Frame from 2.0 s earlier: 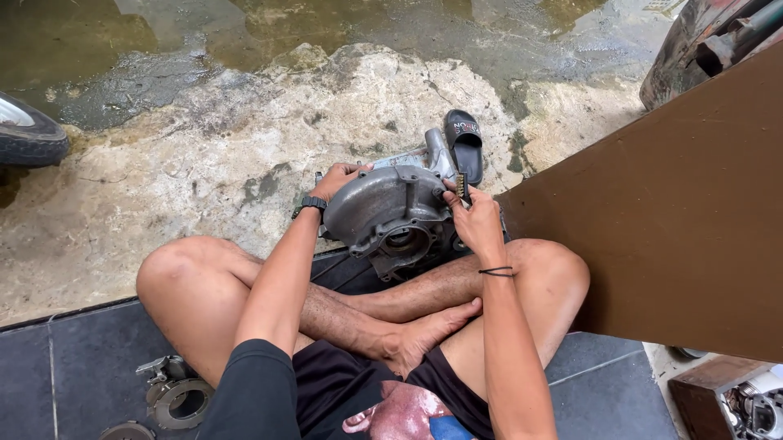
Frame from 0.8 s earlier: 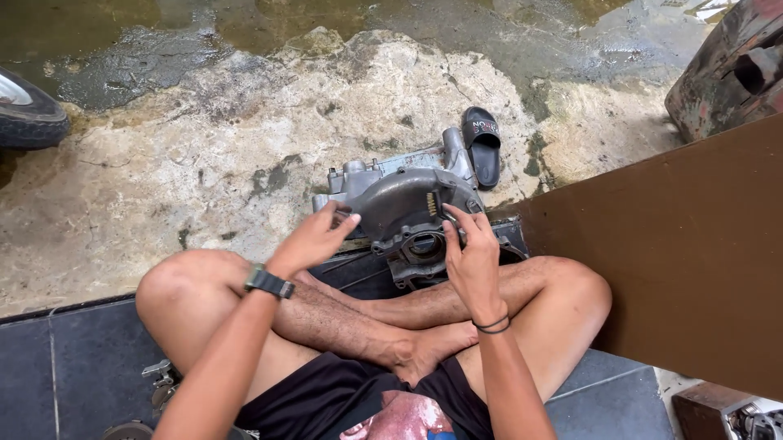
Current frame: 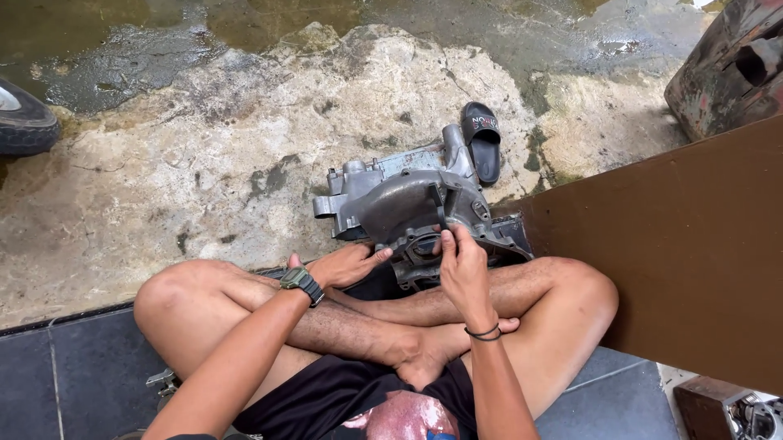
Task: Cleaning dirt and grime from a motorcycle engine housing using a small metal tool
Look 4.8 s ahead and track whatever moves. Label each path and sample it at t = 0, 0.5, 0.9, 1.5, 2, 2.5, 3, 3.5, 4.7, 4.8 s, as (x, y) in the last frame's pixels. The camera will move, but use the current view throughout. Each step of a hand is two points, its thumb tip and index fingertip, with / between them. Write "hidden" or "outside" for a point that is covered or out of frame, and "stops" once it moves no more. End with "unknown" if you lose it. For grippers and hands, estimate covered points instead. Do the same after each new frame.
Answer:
grey metal engine housing: (409, 208) (402, 208) (410, 220) (402, 208) (393, 211) stops
small black-handled wire brush: (442, 213) (396, 208) (411, 231) (452, 200) (420, 207) (374, 227) (400, 224) (436, 213) (430, 204) (405, 215)
left hand: (391, 248)/(362, 274) (387, 247)/(369, 258) (390, 263)/(373, 279) (384, 254)/(359, 275) (381, 256)/(359, 273) (381, 255)/(364, 266) (380, 258)/(360, 268) stops
right hand: (447, 231)/(432, 232) (410, 215)/(421, 215) (416, 231)/(427, 229) (463, 206)/(482, 201) (428, 208)/(444, 202) (384, 228)/(397, 222) (411, 229)/(424, 221) (447, 220)/(464, 213) (441, 212)/(458, 206) (415, 221)/(429, 215)

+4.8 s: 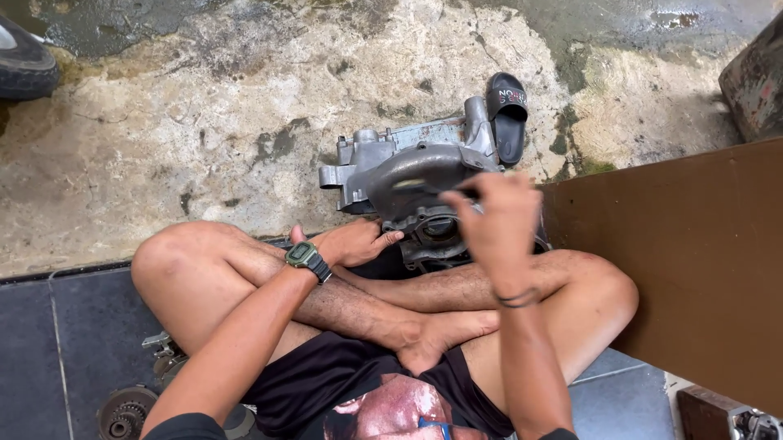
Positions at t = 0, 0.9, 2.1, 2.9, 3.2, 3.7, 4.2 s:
small black-handled wire brush: (433, 189) (400, 194) (394, 195) (404, 193) (436, 187) (390, 207) (429, 202)
right hand: (444, 197)/(460, 191) (410, 195)/(425, 196) (404, 199)/(420, 194) (412, 202)/(431, 195) (447, 199)/(468, 197) (401, 211)/(417, 206) (446, 208)/(460, 199)

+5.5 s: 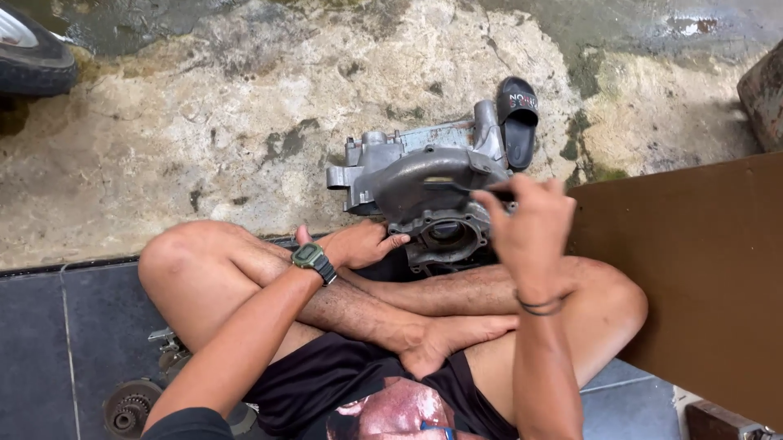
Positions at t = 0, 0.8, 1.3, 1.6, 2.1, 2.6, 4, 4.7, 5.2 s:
small black-handled wire brush: (461, 187) (460, 191) (402, 207) (447, 200) (406, 200) (404, 194) (399, 205) (412, 205) (397, 197)
right hand: (473, 198)/(493, 194) (472, 201)/(493, 199) (414, 210)/(434, 205) (459, 209)/(479, 205) (419, 204)/(440, 203) (414, 200)/(443, 204) (413, 211)/(437, 214) (427, 213)/(449, 215) (412, 206)/(434, 208)

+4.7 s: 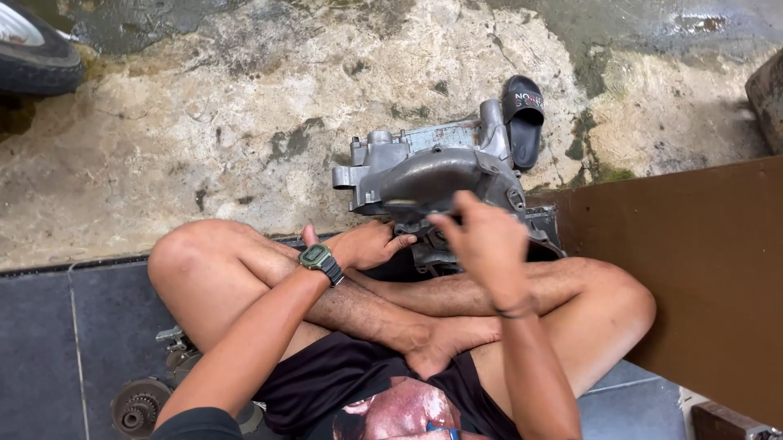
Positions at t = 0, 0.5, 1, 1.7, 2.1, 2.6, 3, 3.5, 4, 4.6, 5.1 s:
small black-handled wire brush: (421, 210) (406, 202) (415, 214) (412, 201) (418, 198) (410, 230) (413, 228) (405, 211) (401, 226) (398, 214) (402, 236)
left hand: (416, 233)/(389, 246) (413, 232)/(389, 244) (413, 235)/(389, 246) (406, 261)/(391, 239) (400, 248)/(389, 247) stops
right hand: (436, 218)/(458, 221) (422, 211)/(443, 214) (425, 232)/(434, 246) (415, 224)/(411, 241) (417, 219)/(412, 242) (412, 248)/(408, 271) (417, 247)/(413, 272) (410, 231)/(408, 255) (405, 244)/(407, 267) (403, 233)/(401, 243) (411, 256)/(409, 277)

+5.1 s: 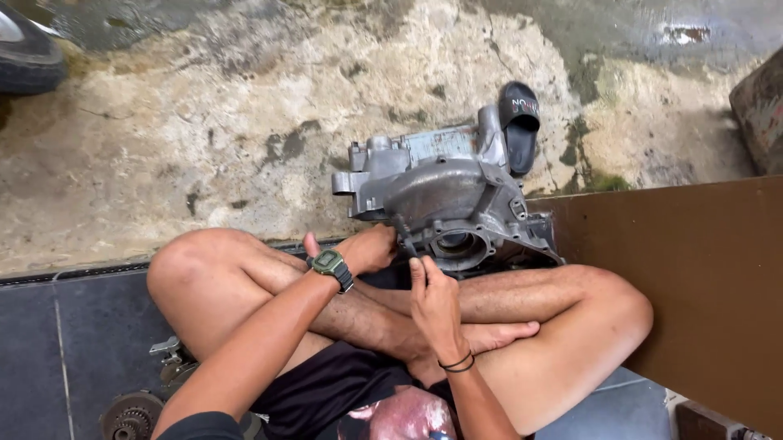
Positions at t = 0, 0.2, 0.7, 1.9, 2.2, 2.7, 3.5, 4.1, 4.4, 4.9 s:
small black-handled wire brush: (407, 241) (403, 226) (404, 234) (401, 211) (407, 214) (414, 231) (411, 223) (397, 234) (419, 224) (413, 230)
right hand: (417, 261)/(413, 281) (409, 245)/(406, 258) (415, 256)/(412, 264) (408, 226)/(408, 252) (415, 230)/(413, 254) (425, 252)/(423, 274) (423, 238)/(422, 262) (411, 249)/(409, 273) (427, 239)/(422, 262) (418, 250)/(411, 266)

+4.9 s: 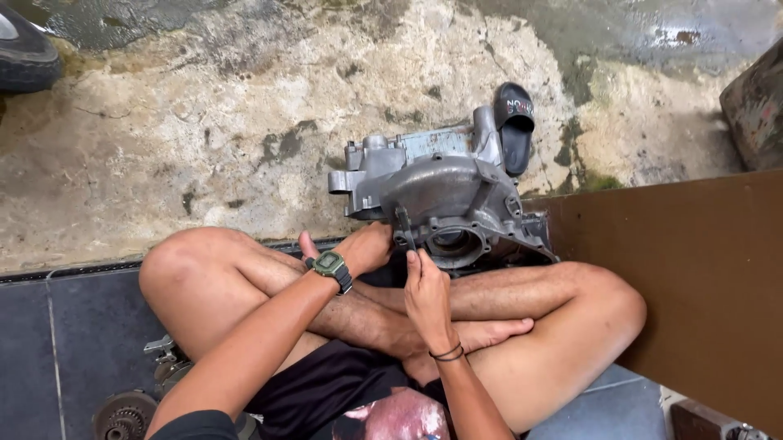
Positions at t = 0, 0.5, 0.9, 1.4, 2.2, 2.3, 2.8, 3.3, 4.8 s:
small black-handled wire brush: (407, 233) (412, 223) (413, 230) (413, 228) (419, 220) (423, 230) (412, 233) (407, 229) (398, 231)
right hand: (413, 253)/(406, 269) (416, 238)/(414, 263) (421, 247)/(419, 273) (423, 249)/(414, 275) (434, 235)/(424, 267) (433, 247)/(430, 275) (422, 253)/(411, 277) (419, 243)/(411, 272) (400, 252)/(395, 252)

